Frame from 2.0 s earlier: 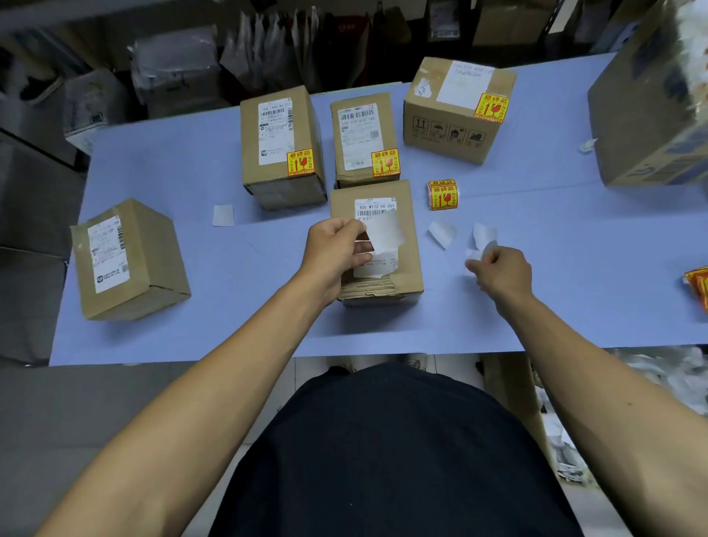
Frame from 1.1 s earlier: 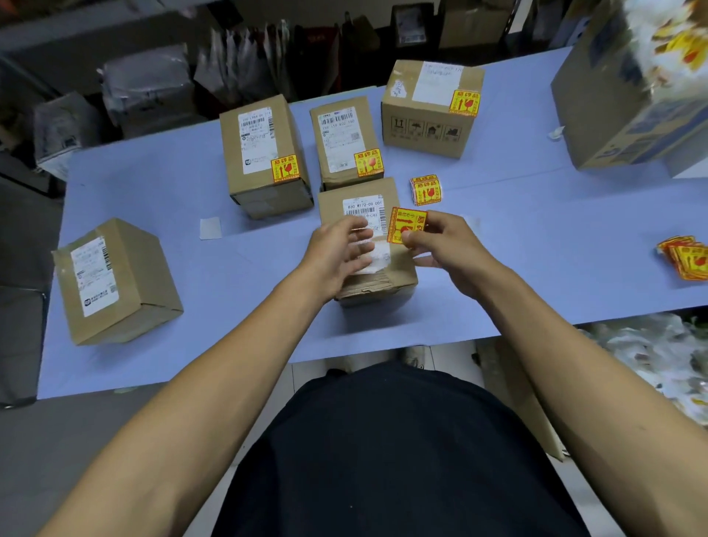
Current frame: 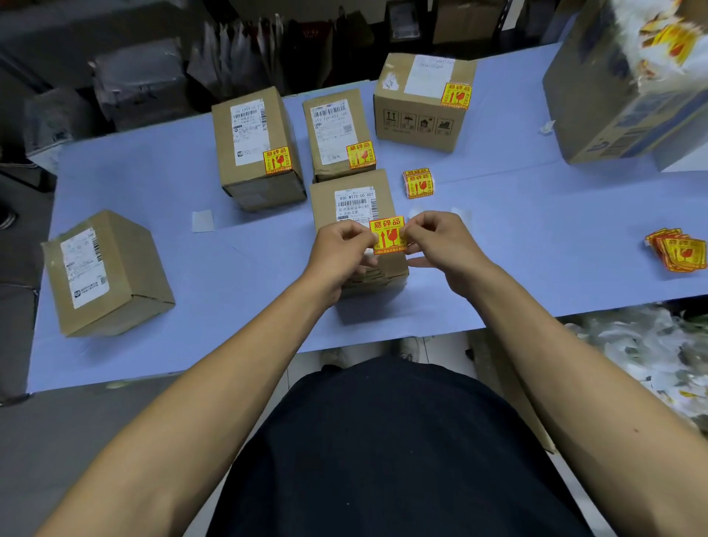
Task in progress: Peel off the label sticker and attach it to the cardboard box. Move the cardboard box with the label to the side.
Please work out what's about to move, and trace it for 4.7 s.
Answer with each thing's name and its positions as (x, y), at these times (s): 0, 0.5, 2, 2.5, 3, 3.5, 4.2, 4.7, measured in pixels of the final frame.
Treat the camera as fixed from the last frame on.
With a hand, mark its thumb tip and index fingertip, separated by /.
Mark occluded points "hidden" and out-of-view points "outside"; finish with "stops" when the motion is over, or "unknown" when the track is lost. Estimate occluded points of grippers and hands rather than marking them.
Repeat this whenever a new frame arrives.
cardboard box with torn corrugated edge: (356, 221) (356, 221) (356, 225) (355, 230) (241, 263) (161, 206) (182, 184) (167, 182)
yellow and red fragile sticker: (387, 235) (390, 259) (392, 265) (392, 273) (292, 297) (214, 236) (218, 213) (192, 205)
left hand: (372, 237)/(373, 240) (371, 255)/(370, 266) (345, 236)/(304, 218) (338, 223)/(332, 219) (219, 256)/(220, 249) (128, 197)/(134, 194) (139, 165)/(153, 171) (117, 179)/(98, 151)
right hand: (405, 226)/(400, 235) (405, 254)/(406, 262) (390, 230)/(403, 227) (371, 215)/(383, 211) (254, 242)/(278, 235) (162, 185)/(173, 187) (176, 159)/(190, 167) (151, 173)/(169, 158)

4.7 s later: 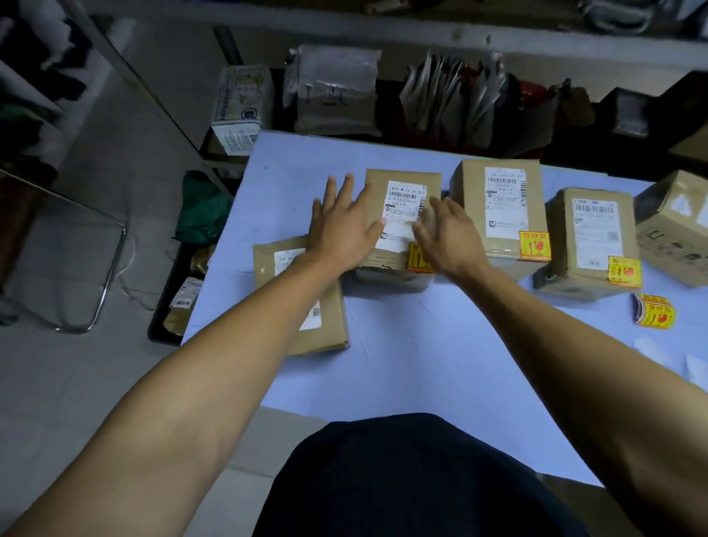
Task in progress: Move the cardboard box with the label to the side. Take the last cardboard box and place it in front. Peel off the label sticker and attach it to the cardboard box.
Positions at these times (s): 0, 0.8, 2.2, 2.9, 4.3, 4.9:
cardboard box with clear-taped end: (301, 297) (306, 299) (483, 292) (585, 359) stops
yellow and red fragile sticker: hidden hidden hidden hidden (661, 312) outside
left hand: (380, 218)/(365, 181) (302, 327)/(281, 291) (469, 295)/(441, 242) (614, 365)/(572, 322) (659, 358)/(647, 312) outside
right hand: (416, 223)/(428, 209) (322, 338)/(327, 297) (538, 310)/(535, 270) (648, 370)/(651, 343) (668, 324)/(668, 314) outside

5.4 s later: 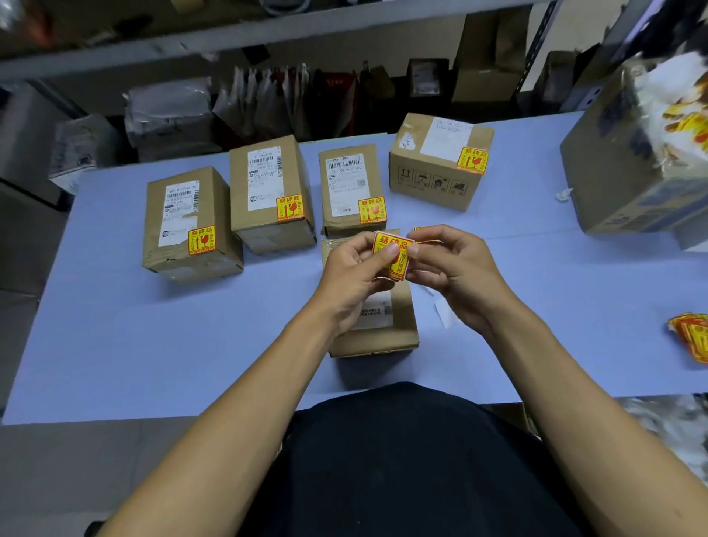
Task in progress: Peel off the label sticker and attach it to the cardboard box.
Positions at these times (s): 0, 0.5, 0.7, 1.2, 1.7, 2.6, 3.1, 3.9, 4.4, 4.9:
yellow and red fragile sticker: (393, 255) (384, 249) (384, 247) (383, 245) (397, 230) (402, 236) (392, 242) (375, 246) (377, 260) (397, 284)
white sticker backing paper: hidden hidden hidden hidden hidden hidden (398, 251) (450, 285) stops
left hand: (397, 248)/(397, 245) (391, 242)/(397, 239) (388, 243)/(392, 240) (389, 240)/(388, 229) (393, 238)/(397, 226) (401, 241)/(406, 229) (387, 236)/(396, 243) (350, 237)/(358, 240) (372, 251)/(380, 255) (382, 283)/(383, 285)
right hand: (408, 250)/(408, 241) (402, 244)/(401, 250) (404, 247)/(398, 250) (397, 243)/(397, 246) (402, 230)/(393, 234) (406, 231)/(401, 239) (402, 239)/(403, 251) (449, 290)/(460, 292) (379, 271)/(384, 262) (409, 279)/(408, 281)

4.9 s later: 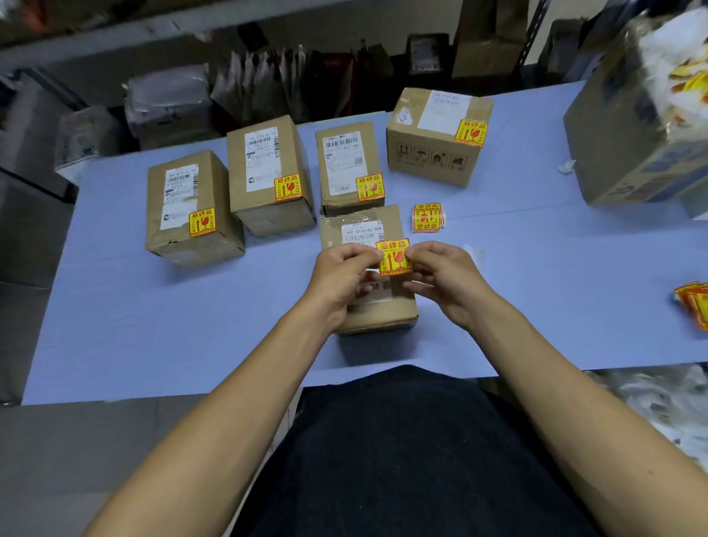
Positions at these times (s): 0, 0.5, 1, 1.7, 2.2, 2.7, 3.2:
cardboard box with clear-taped end: (368, 272) (368, 272) (368, 272) (361, 271) (362, 264) (354, 268) (218, 303)
yellow and red fragile sticker: (394, 257) (392, 292) (397, 301) (397, 302) (396, 302) (395, 310) (280, 335)
left hand: (379, 256)/(379, 258) (373, 290)/(377, 294) (380, 298)/(380, 301) (365, 285)/(330, 251) (352, 275)/(309, 255) (340, 259)/(335, 251) (219, 292)/(222, 281)
right hand: (406, 252)/(405, 254) (403, 281)/(405, 290) (408, 293)/(412, 302) (402, 277)/(403, 280) (395, 284)/(413, 269) (389, 248)/(389, 247) (265, 273)/(277, 266)

